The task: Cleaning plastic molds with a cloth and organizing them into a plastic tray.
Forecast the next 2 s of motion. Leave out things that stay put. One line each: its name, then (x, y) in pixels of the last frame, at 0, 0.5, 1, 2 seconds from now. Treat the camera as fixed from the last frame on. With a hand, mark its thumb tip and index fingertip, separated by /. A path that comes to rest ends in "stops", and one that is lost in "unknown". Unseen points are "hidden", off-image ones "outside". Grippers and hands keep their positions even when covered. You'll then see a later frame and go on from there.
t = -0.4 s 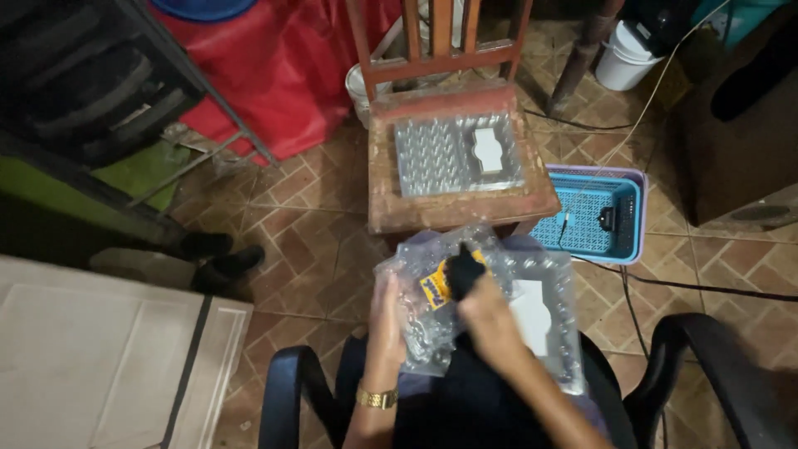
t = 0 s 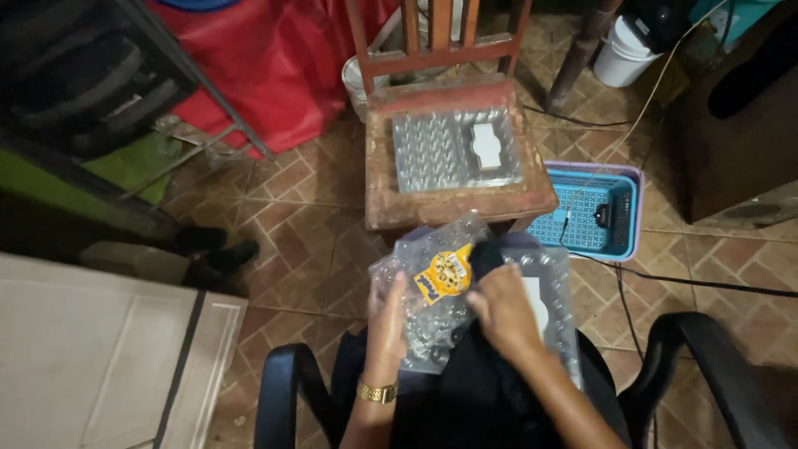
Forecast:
clear plastic mold with yellow label: (433, 291) (426, 292) (486, 268) (456, 280)
black cloth: (480, 312) (492, 312) (521, 357) (516, 334)
left hand: (401, 274)/(399, 263) (392, 273)/(389, 264) (398, 272)/(401, 244) (469, 304)/(443, 257)
right hand: (464, 304)/(473, 301) (468, 322)/(488, 302) (537, 302)/(554, 272) (523, 321)/(524, 294)

